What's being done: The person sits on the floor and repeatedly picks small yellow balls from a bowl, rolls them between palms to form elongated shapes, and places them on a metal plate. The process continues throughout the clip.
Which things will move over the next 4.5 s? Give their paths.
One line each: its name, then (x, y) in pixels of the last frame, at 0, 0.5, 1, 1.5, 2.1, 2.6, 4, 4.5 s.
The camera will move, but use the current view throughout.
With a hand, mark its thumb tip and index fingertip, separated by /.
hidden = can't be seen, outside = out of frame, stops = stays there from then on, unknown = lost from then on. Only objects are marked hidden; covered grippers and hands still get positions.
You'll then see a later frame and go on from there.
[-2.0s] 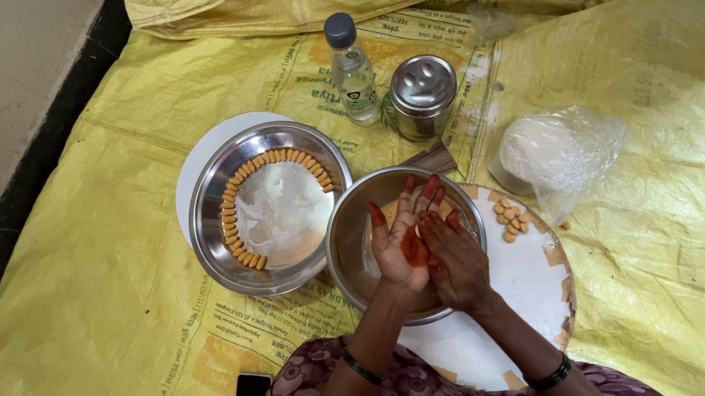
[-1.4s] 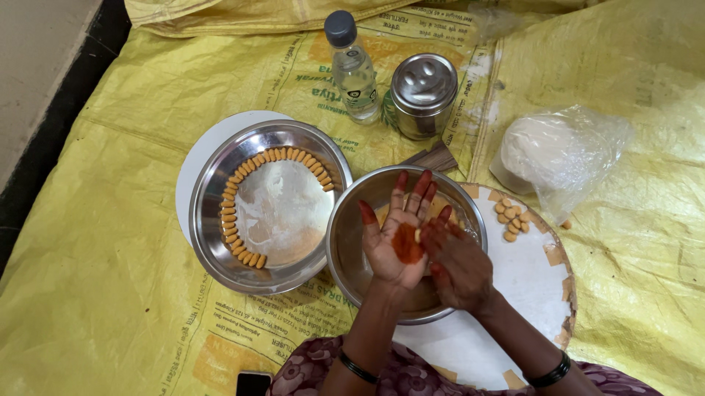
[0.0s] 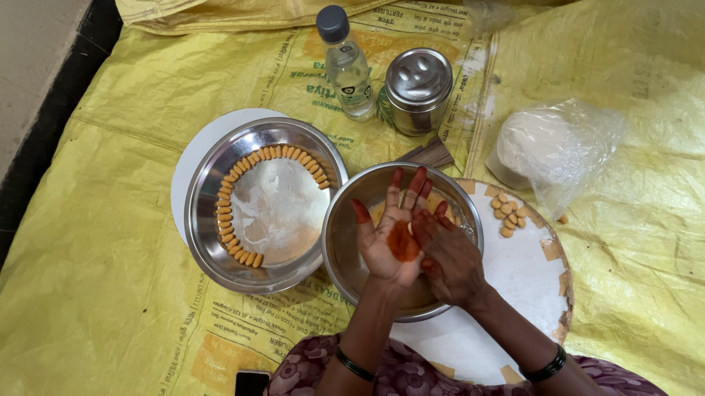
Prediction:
small yellow dough piece: (411, 229) hidden hidden hidden (413, 236) (412, 244) (413, 238) (410, 238)
left hand: (353, 206)/(404, 169) (359, 199)/(411, 167) (359, 202)/(412, 167) (364, 199)/(422, 166) stops
right hand: (422, 258)/(414, 227) (418, 262)/(411, 231) (418, 257)/(412, 230) (413, 270)/(408, 240) (426, 258)/(421, 228) (425, 270)/(413, 245) (422, 265)/(414, 233) (415, 265)/(412, 235)

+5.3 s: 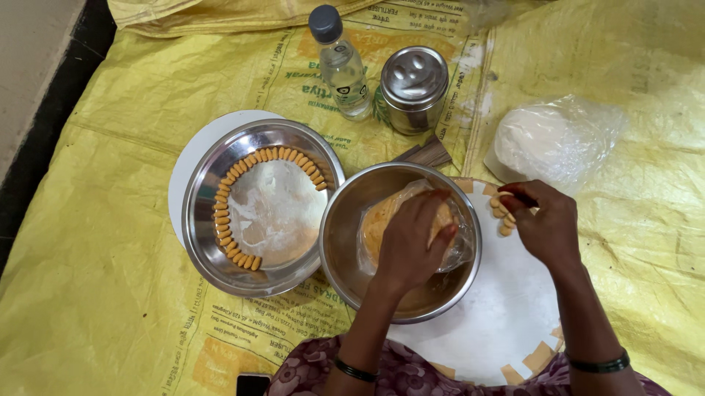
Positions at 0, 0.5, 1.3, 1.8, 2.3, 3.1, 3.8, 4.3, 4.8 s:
small yellow dough piece: (503, 196) (495, 198) (483, 202) stops
small yellow dough piece: hidden hidden hidden hidden hidden hidden hidden (445, 228) (454, 215)
left hand: (453, 227)/(445, 194) (446, 246)/(441, 206) (433, 256)/(431, 200) (438, 256)/(432, 209) (431, 261)/(422, 199) (436, 258)/(427, 196) (437, 263)/(427, 198) (440, 264)/(425, 198) (436, 215)/(441, 205)
right hand: (504, 198)/(503, 187) (490, 198)/(484, 194) (440, 243)/(427, 226) (467, 216)/(457, 208) (428, 250)/(426, 234) (430, 234)/(431, 223) (433, 234)/(430, 225) (444, 222)/(439, 218) (461, 220)/(461, 205)

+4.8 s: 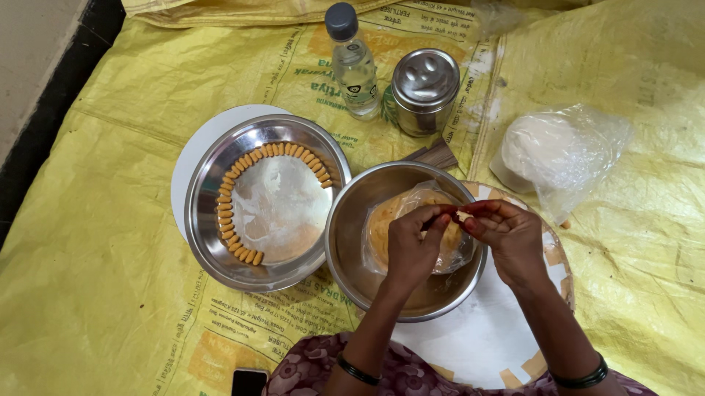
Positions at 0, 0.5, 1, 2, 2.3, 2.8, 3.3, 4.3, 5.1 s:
small yellow dough piece: (464, 217) (455, 218) (453, 223) (453, 217) (456, 221) (455, 222) (456, 224) (461, 222) (434, 231)
left hand: (446, 216)/(451, 207) (447, 221)/(448, 212) (453, 229)/(456, 214) (450, 219)/(433, 202) (451, 223)/(442, 201) (449, 220)/(441, 201) (451, 225)/(438, 201) (458, 226)/(444, 202) (386, 199)/(424, 173)
right hand: (470, 223)/(470, 208) (461, 226)/(459, 213) (463, 223)/(460, 216) (465, 226)/(457, 214) (461, 228)/(462, 213) (460, 229)/(455, 217) (465, 226)/(459, 216) (465, 227)/(463, 211) (428, 255)/(423, 232)

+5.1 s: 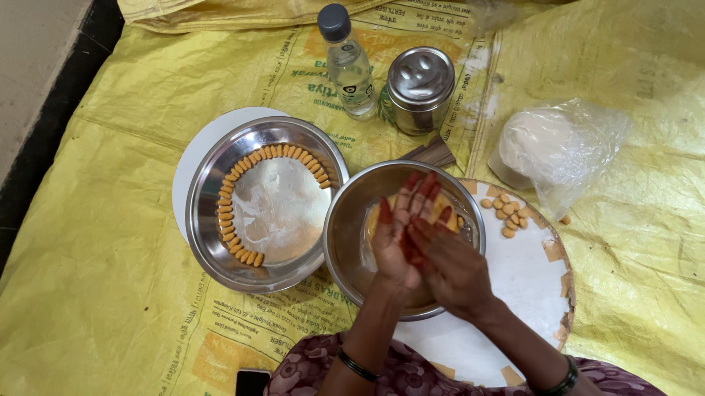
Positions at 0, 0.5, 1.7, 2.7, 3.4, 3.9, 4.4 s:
small yellow dough piece: (427, 231) (408, 237) hidden hidden (457, 229) (461, 222) (410, 233)
left hand: (378, 200)/(417, 173) (360, 203)/(408, 167) (362, 200)/(415, 167) (373, 200)/(416, 171) (378, 196)/(409, 176) (378, 196)/(409, 176) (371, 200)/(416, 176)
right hand: (421, 255)/(417, 232) (422, 264)/(411, 239) (420, 273)/(409, 242) (422, 254)/(416, 233) (458, 229)/(448, 229) (465, 222)/(450, 222) (416, 253)/(414, 223)

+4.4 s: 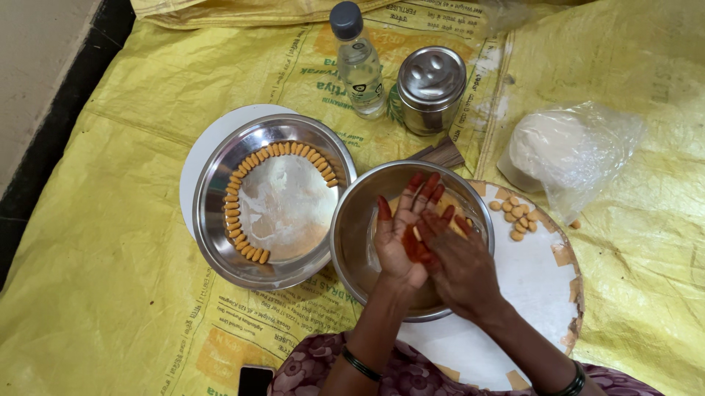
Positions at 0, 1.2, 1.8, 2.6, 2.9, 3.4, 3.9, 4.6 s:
left hand: (378, 199)/(423, 175) (366, 199)/(419, 167) (382, 201)/(439, 176) (371, 200)/(427, 171) (370, 200)/(425, 170) (375, 200)/(431, 171) stops
right hand: (422, 253)/(420, 222) (414, 280)/(416, 232) (416, 274)/(421, 224) (422, 262)/(423, 231) (433, 263)/(427, 230) (431, 264)/(430, 225) (424, 272)/(417, 236) (420, 272)/(416, 236)

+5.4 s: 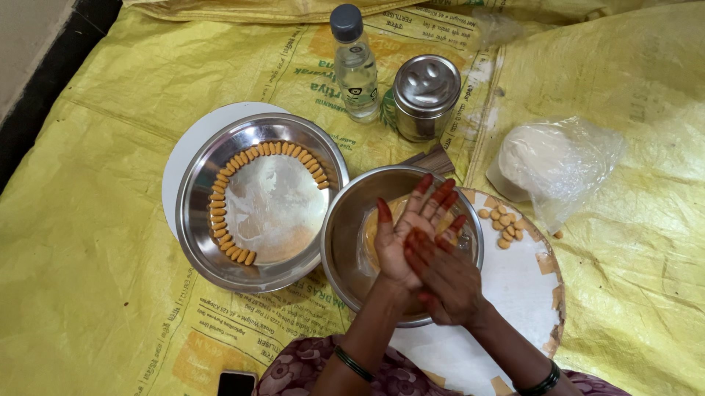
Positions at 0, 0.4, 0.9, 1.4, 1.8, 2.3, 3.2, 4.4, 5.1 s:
small yellow dough piece: hidden hidden (426, 233) (421, 235) (417, 237) (470, 229) hidden hidden hidden
small yellow dough piece: hidden hidden hidden hidden hidden hidden hidden (478, 225) (458, 226)
clear plastic wrap on yellow dough: (393, 219) (393, 219) (393, 219) (393, 219) (393, 219) (393, 219) (418, 232) stops
left hand: (374, 200)/(433, 174) (375, 199)/(433, 172) (371, 198)/(426, 171) (369, 196)/(425, 170) (371, 197)/(424, 170) (391, 197)/(428, 175) (461, 235)/(460, 223) (449, 217)/(449, 203) (439, 213)/(443, 201)
right hand: (422, 283)/(416, 246) (434, 277)/(420, 245) (439, 260)/(431, 229) (433, 260)/(427, 228) (423, 254)/(423, 232) (472, 235)/(473, 224) (478, 225)/(474, 216) (483, 219)/(473, 212) (473, 222)/(458, 216)

